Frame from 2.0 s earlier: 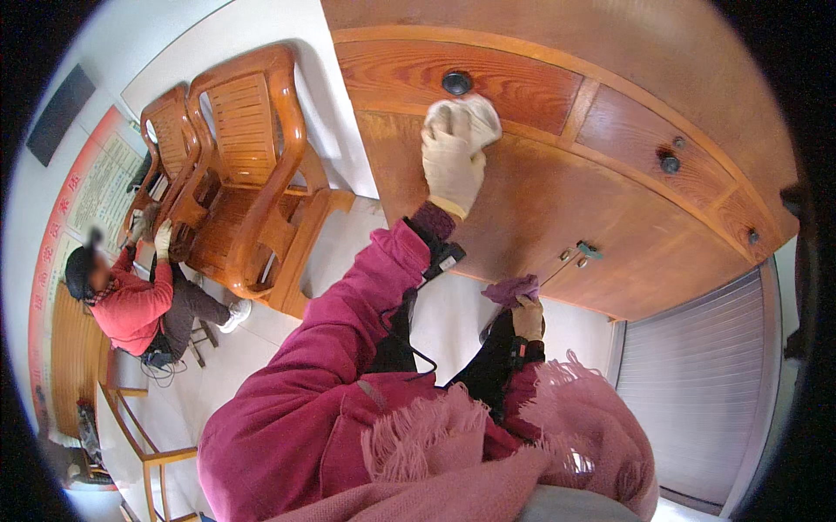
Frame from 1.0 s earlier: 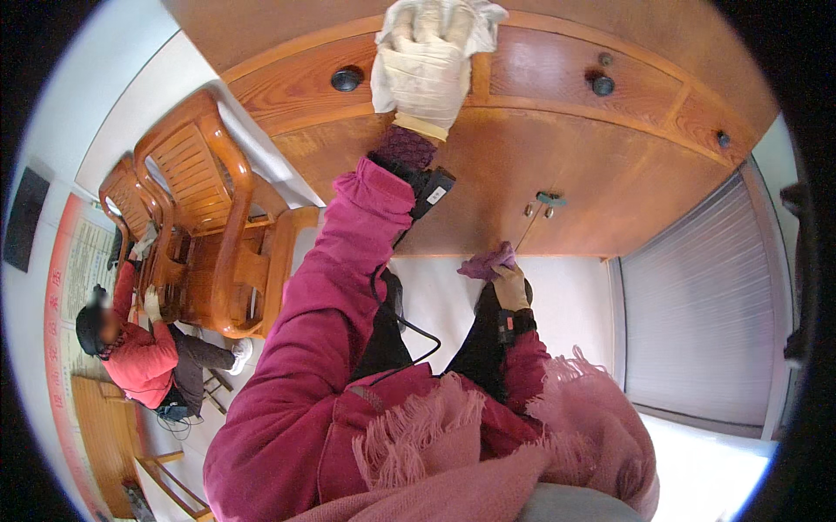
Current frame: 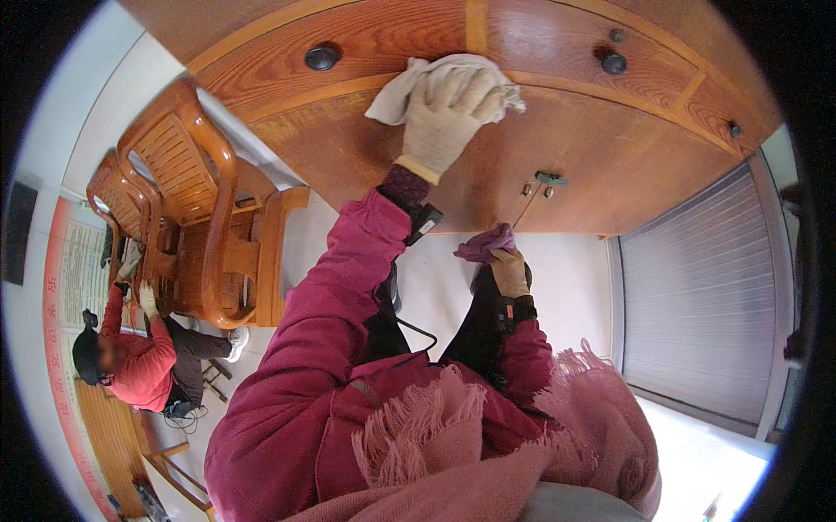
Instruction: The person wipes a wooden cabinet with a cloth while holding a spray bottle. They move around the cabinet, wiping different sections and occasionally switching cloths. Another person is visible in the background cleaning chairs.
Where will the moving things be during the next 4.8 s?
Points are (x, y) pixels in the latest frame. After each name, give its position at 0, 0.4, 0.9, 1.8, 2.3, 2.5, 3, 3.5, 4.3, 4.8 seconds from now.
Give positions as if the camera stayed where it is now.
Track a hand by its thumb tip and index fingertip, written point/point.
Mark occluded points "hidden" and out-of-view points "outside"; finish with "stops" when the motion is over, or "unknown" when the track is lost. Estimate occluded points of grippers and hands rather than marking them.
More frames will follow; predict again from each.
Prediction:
white cloth: (444, 84) (298, 111) (281, 97) (489, 152) (414, 198) (393, 199) (349, 161) (432, 164) (329, 184) (371, 222)
left hand: (482, 109)/(493, 93) (317, 128)/(314, 96) (306, 116)/(267, 87) (515, 175)/(531, 163) (430, 223)/(443, 212) (414, 224)/(424, 209) (371, 181)/(392, 165) (459, 181)/(476, 172) (342, 184)/(300, 181) (372, 208)/(352, 209)

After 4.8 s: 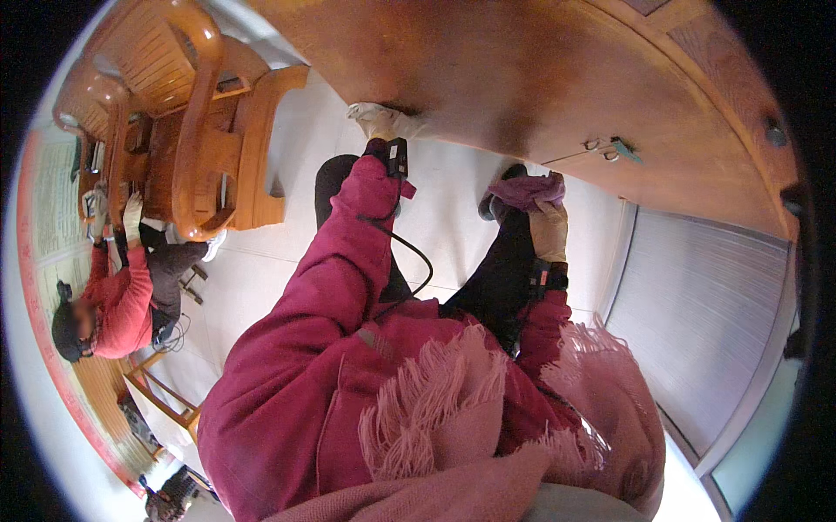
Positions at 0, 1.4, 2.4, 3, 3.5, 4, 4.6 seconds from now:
white cloth: (383, 119) (549, 125) (605, 95) (473, 90) (437, 85) outside outside
left hand: (388, 103)/(361, 99) (538, 111)/(539, 97) (615, 134)/(639, 131) (502, 131)/(512, 116) (422, 96)/(432, 73) (391, 9)/outside (608, 31)/(649, 21)
right hand: (539, 197)/(542, 178) (533, 191)/(534, 175) (525, 190)/(529, 179) (526, 195)/(530, 184) (533, 206)/(534, 196) (527, 201)/(528, 192) (534, 198)/(535, 190)

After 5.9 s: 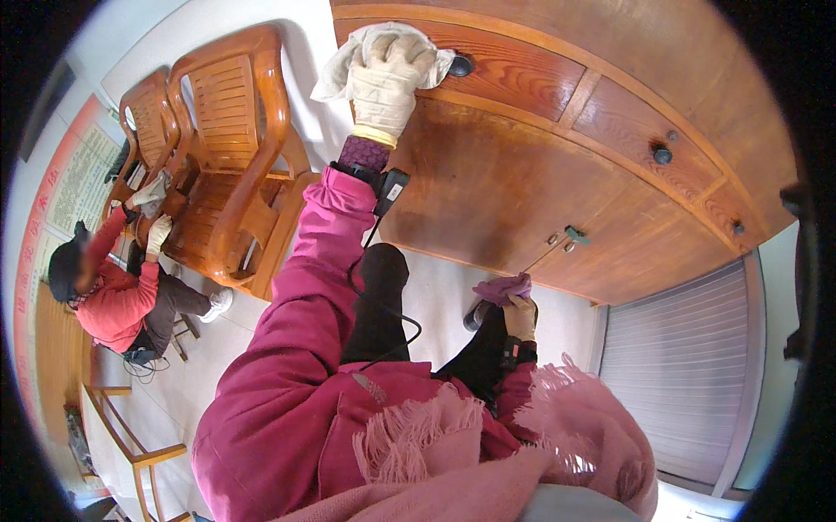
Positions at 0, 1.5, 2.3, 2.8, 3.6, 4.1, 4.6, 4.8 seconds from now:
white cloth: (383, 56) (525, 133) (575, 84) (589, 137) (431, 118) (388, 110) (389, 124) (388, 126)
left hand: (407, 72)/(432, 53) (537, 151)/(559, 141) (605, 112)/(621, 91) (613, 172)/(627, 165) (448, 141)/(472, 121) (388, 133)/(403, 99) (384, 141)/(397, 110) (383, 146)/(394, 114)

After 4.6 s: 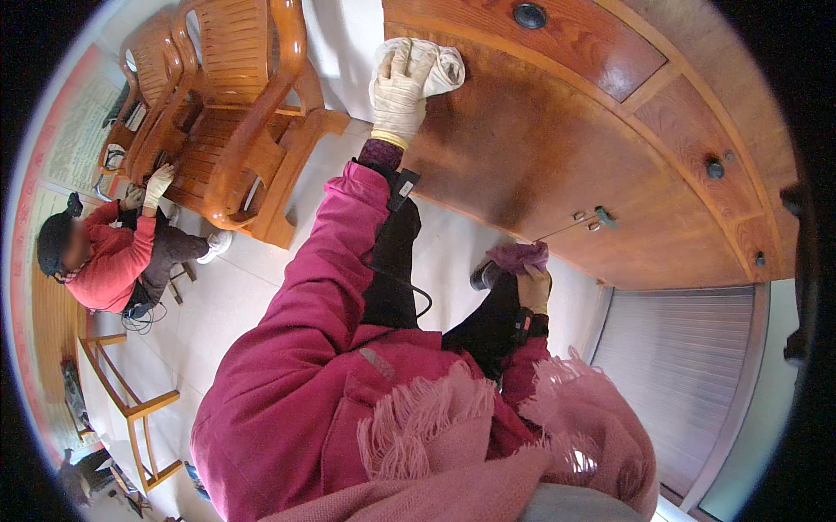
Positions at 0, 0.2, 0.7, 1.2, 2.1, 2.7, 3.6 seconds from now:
white cloth: (425, 65) (424, 68) (421, 105) (432, 154) (502, 123) (513, 165) (524, 205)
left hand: (416, 83)/(436, 52) (414, 88)/(433, 56) (432, 133)/(411, 94) (448, 160)/(410, 141) (518, 152)/(485, 110) (521, 188)/(543, 183) (527, 232)/(536, 229)

